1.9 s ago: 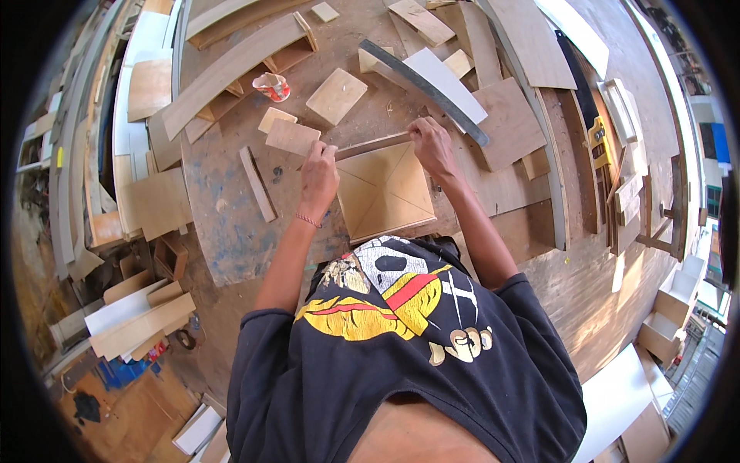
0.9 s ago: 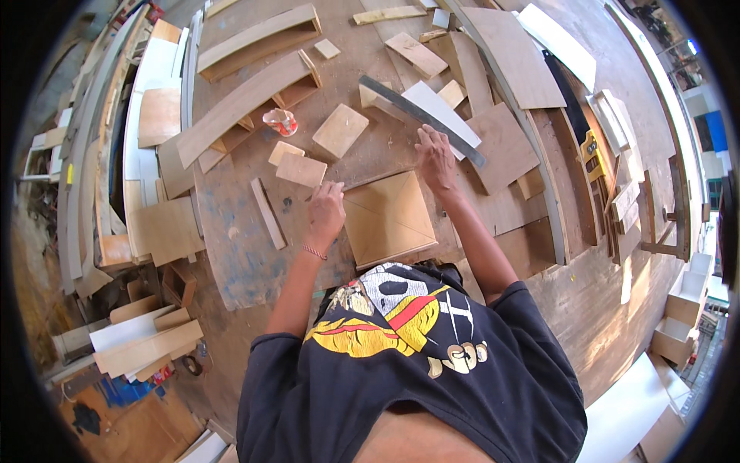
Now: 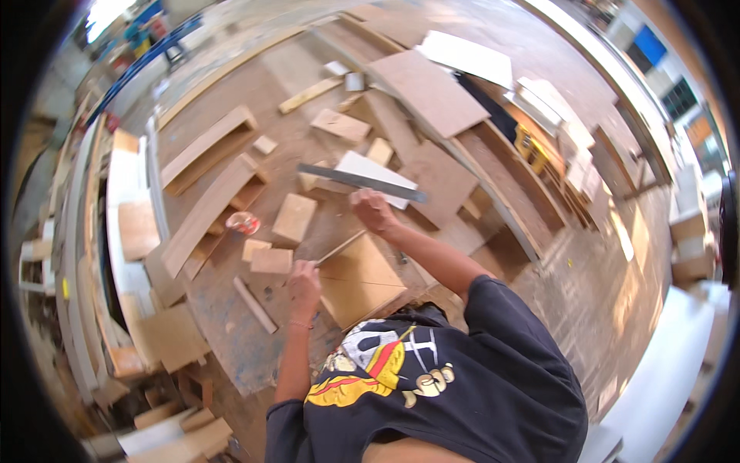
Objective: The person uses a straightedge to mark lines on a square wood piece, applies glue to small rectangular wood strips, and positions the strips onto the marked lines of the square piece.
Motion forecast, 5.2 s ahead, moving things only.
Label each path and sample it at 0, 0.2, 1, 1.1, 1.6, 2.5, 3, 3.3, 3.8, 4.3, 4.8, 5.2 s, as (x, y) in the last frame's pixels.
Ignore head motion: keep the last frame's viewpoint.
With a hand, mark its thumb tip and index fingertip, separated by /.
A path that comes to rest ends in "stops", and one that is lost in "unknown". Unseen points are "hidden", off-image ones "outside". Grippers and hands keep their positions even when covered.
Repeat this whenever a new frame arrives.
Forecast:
pale narrow wood strip: hidden hidden (340, 212) (340, 215) (311, 257) (281, 296) (321, 223) (322, 206) (321, 204) (337, 193) (372, 191) (335, 181)
steel ruler: (362, 182) (362, 182) (362, 182) (362, 182) (362, 182) (362, 182) (362, 182) (362, 182) (361, 148) (372, 114) stops
white laminate offcut: (377, 176) (377, 176) (377, 176) (377, 176) (377, 176) (377, 176) (377, 176) (377, 176) (363, 144) (351, 169) stops
pinkish plywood panel: (437, 183) (437, 183) (437, 183) (437, 183) (437, 183) (437, 183) (437, 183) (437, 183) (437, 183) (437, 183) (420, 197) (354, 124)
left hand: (318, 270)/(317, 264) (319, 266)/(317, 260) (322, 258)/(321, 254) (322, 257)/(321, 253) (280, 288)/(269, 284) (269, 319)/(264, 314) (324, 243)/(321, 236) (325, 220)/(313, 214) (322, 220)/(309, 215) (344, 215)/(331, 207) (369, 213)/(359, 203) (345, 208)/(332, 198)
right hand: (361, 203)/(362, 202) (357, 200)/(359, 199) (356, 221)/(353, 210) (356, 224)/(351, 213) (326, 266)/(321, 256) (300, 305)/(292, 290) (340, 239)/(345, 224) (384, 212)/(401, 170) (373, 183)/(388, 145) (374, 159)/(392, 134) (422, 166)/(428, 161) (372, 121)/(377, 118)

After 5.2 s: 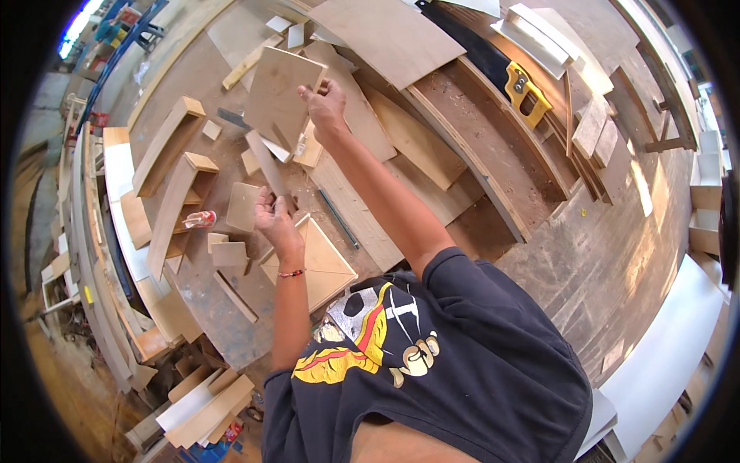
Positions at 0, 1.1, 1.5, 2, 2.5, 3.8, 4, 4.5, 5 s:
pale narrow wood strip: (268, 168) (308, 164) (312, 167) (313, 166) (312, 164) (291, 171) (289, 176) (290, 177) (250, 201)
tan narrow wood strip: hidden hidden hidden hidden hidden (304, 141) (300, 146) (306, 158) (333, 201)
pinkish plywood panel: (281, 97) (267, 122) stops
pale plywood plank: (361, 110) (300, 109) (308, 122) stops
long yellowish wood plank: (414, 139) (414, 139) (367, 110) (341, 123) (348, 133) stops
left hand: (281, 197)/(269, 186) (315, 192)/(303, 183) (324, 190)/(312, 179) (323, 191)/(312, 180) (321, 189)/(309, 178) (308, 189)/(304, 179) (308, 192)/(303, 184) (308, 190)/(303, 184) (260, 218)/(257, 214)
right hand: (300, 89)/(308, 82) (316, 157)/(334, 115) (372, 134)/(387, 101) (345, 155)/(339, 120) (343, 119)/(350, 107) (338, 147)/(322, 150) (335, 152)/(321, 152) (333, 186)/(330, 169) (355, 234)/(351, 222)

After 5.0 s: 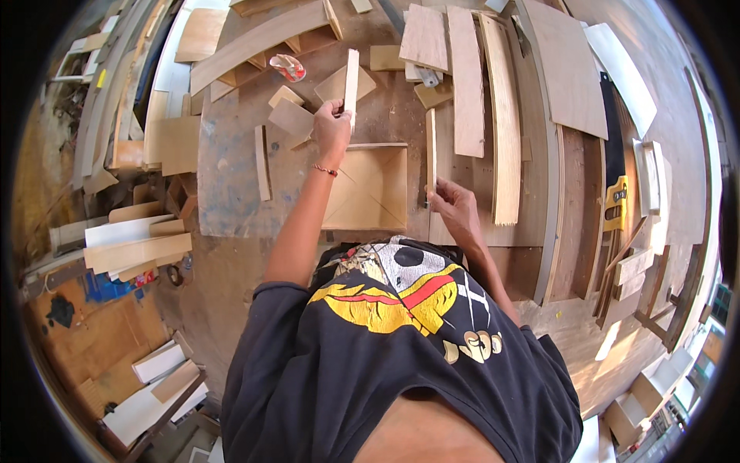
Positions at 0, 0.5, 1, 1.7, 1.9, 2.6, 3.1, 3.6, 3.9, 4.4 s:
thin pinkish wood strip: (372, 146) (372, 146) (337, 153) (341, 149) stops
tan narrow wood strip: (431, 150) (416, 185) (412, 185) (415, 185) (415, 185) (418, 183) (423, 184) (445, 154) stops
left hand: (347, 110)/(345, 104) (381, 136)/(386, 126) (396, 149)/(406, 138) (394, 144)/(404, 138) (395, 145)/(404, 137) (397, 146)/(408, 139) (398, 146)/(405, 136) (326, 127)/(327, 119) (287, 136)/(279, 130) (317, 112)/(264, 114)
right hand: (431, 194)/(431, 180) (417, 228)/(423, 209) (416, 223)/(417, 207) (417, 223)/(420, 204) (416, 221)/(421, 204) (417, 217)/(422, 196) (424, 212)/(424, 201) (453, 169)/(459, 150) (393, 154)/(393, 132) (386, 147)/(385, 143)

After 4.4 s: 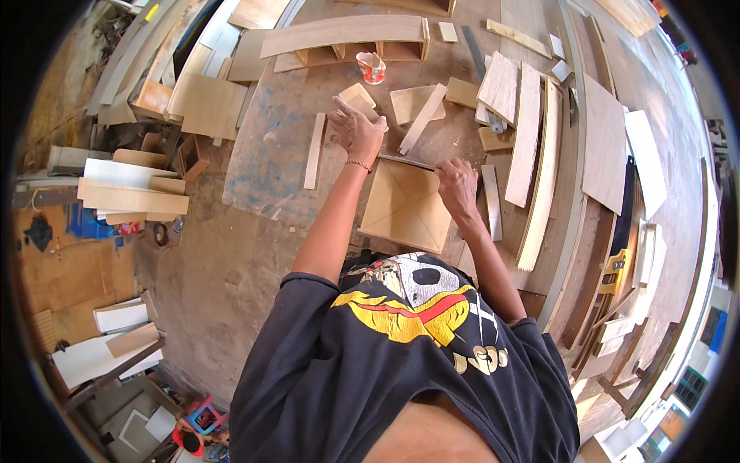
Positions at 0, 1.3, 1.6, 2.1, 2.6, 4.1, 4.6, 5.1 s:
square wood piece marked with an X: (408, 204) (408, 204) (408, 204) (408, 204) (408, 204) (406, 207) (430, 185) (400, 198)
thin pinkish wood strip: (410, 162) (446, 163) stops
small rectangular plywood block: (353, 116) (327, 113) (336, 89) (350, 64) (359, 63) (336, 163) (343, 172) (366, 164)
wooden glue stick: (376, 63) (371, 62) (369, 65) (363, 69) (356, 70) (369, 74) stops
left hand: (383, 118)/(331, 101) (327, 107)/(342, 107) (345, 93)/(343, 73) (383, 97)/(359, 59) (379, 91)/(369, 76) (326, 172)/(337, 137) (331, 174)/(341, 159) (351, 171)/(361, 157)
right hand: (438, 172)/(438, 168) (389, 67)/(390, 63) (391, 71)/(390, 69) (383, 74)/(387, 76) (376, 84)/(372, 76) (407, 215)/(468, 207) (476, 182)/(483, 181) (439, 183)/(443, 178)

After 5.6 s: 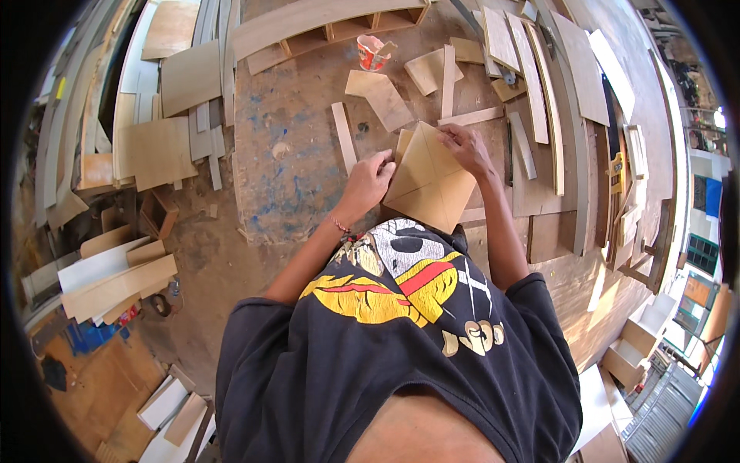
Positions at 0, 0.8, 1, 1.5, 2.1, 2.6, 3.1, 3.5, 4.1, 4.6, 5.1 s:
square wood piece marked with an X: (431, 177) (432, 168) (425, 168) (361, 161) (397, 159) (391, 155) stops
small rectangular plywood block: (401, 148) hidden hidden hidden (352, 143) hidden hidden hidden hidden hidden hidden
small rectangular plywood block: (388, 105) (388, 105) (388, 105) (388, 105) (388, 105) (388, 105) (388, 105) (388, 105) (412, 66) (440, 149) (434, 155)
left hand: (391, 168)/(389, 153) (397, 161)/(393, 153) (388, 168)/(386, 163) (324, 170)/(321, 162) (366, 165)/(354, 157) (358, 162)/(350, 154) (354, 162)/(347, 155) (348, 161)/(344, 155) stops
right hand: (439, 136)/(437, 132) (452, 157)/(464, 154) (445, 154)/(446, 148) (382, 140)/(374, 134) (425, 135)/(426, 128) (417, 138)/(423, 131) (429, 131)/(430, 132) (431, 124)/(431, 123) (418, 75)/(425, 69) (444, 151)/(449, 143) (433, 154)/(430, 148)

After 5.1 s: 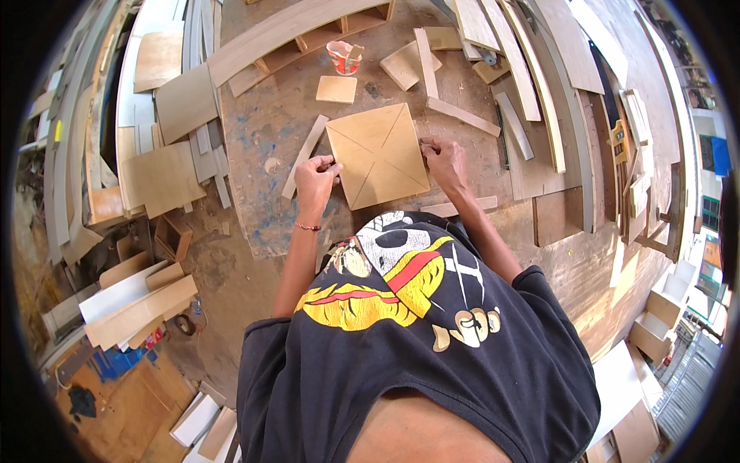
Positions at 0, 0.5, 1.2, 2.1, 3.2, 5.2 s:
square wood piece marked with an X: (378, 155) (379, 156) (384, 154) (384, 154) (381, 121) (371, 157)
small rectangular plywood block: hidden hidden hidden hidden (364, 161) (375, 134)
small rectangular plywood block: (422, 148) hidden hidden hidden (403, 156) (403, 156)
left hand: (339, 165)/(336, 160) (343, 165)/(338, 159) (345, 160)/(341, 158) (350, 160)/(340, 157) (340, 142)/(332, 131) (352, 182)/(334, 160)
right hand: (423, 147)/(420, 142) (418, 144)/(420, 141) (420, 141)/(423, 142) (417, 143)/(422, 142) (426, 125)/(428, 112) (380, 136)/(381, 118)

